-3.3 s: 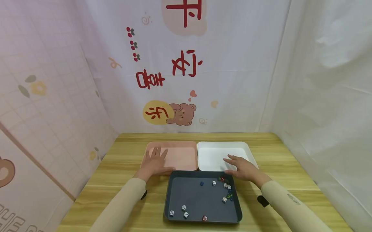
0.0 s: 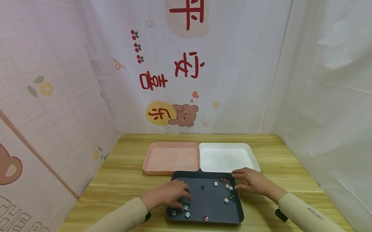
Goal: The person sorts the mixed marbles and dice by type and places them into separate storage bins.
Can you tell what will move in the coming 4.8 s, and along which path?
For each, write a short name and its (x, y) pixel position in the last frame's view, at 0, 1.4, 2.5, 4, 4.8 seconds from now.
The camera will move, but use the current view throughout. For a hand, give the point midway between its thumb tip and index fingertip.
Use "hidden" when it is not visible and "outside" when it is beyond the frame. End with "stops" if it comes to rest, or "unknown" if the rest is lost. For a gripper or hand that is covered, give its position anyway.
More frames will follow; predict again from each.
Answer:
white die: (186, 208) (185, 193) (175, 155) (175, 160) (175, 160)
left hand: (188, 207) (185, 195) (174, 157) (174, 161) (177, 172)

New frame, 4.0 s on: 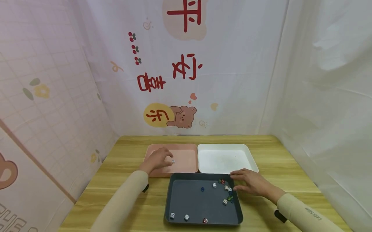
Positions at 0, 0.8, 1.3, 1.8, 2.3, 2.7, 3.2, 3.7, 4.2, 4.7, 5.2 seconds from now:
white die: (187, 217) (187, 217) (187, 217) (187, 217) (187, 217) (187, 217) (187, 217) (187, 218) (187, 217) (186, 205) (181, 188)
left hand: (172, 162) (175, 173) (175, 186) (183, 202) (188, 215) (188, 219) (189, 220) (190, 222) (188, 220) (186, 207) (181, 190)

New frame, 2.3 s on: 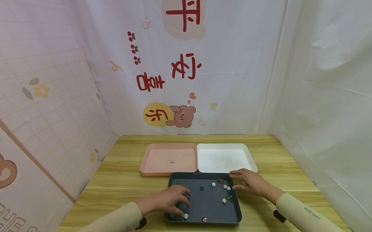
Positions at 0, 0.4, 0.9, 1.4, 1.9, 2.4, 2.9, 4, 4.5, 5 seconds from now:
white die: (186, 216) (186, 216) (186, 216) (186, 217) (186, 216) (185, 204) (180, 188) (166, 160) hidden hidden
left hand: (187, 214) (188, 218) (188, 219) (189, 221) (187, 219) (185, 206) (180, 189) (165, 163) stops

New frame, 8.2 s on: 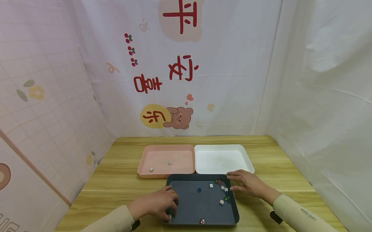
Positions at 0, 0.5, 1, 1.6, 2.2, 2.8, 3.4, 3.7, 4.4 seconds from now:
white die: (170, 217) (171, 214) (173, 203) (172, 187) (166, 166) (164, 160) (167, 164) stops
left hand: (173, 221) (172, 217) (174, 207) (172, 190) (166, 169) (164, 163) (166, 160) (166, 160) (172, 161)

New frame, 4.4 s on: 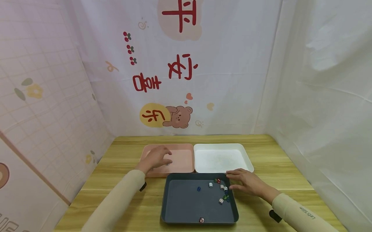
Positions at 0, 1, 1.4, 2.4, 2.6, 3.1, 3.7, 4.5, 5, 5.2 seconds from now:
left hand: (172, 160) (167, 180) (166, 187) stops

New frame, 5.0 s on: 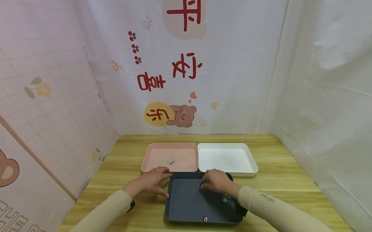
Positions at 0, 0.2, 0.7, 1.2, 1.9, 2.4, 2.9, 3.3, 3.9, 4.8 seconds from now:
blue glass marble: (201, 187) (202, 180) (205, 164) (215, 155) (211, 159) (200, 159) stops
right hand: (202, 187) (202, 181) (206, 165) (216, 155) (213, 159) (212, 157) (215, 156) (215, 157) (213, 160) (205, 179)

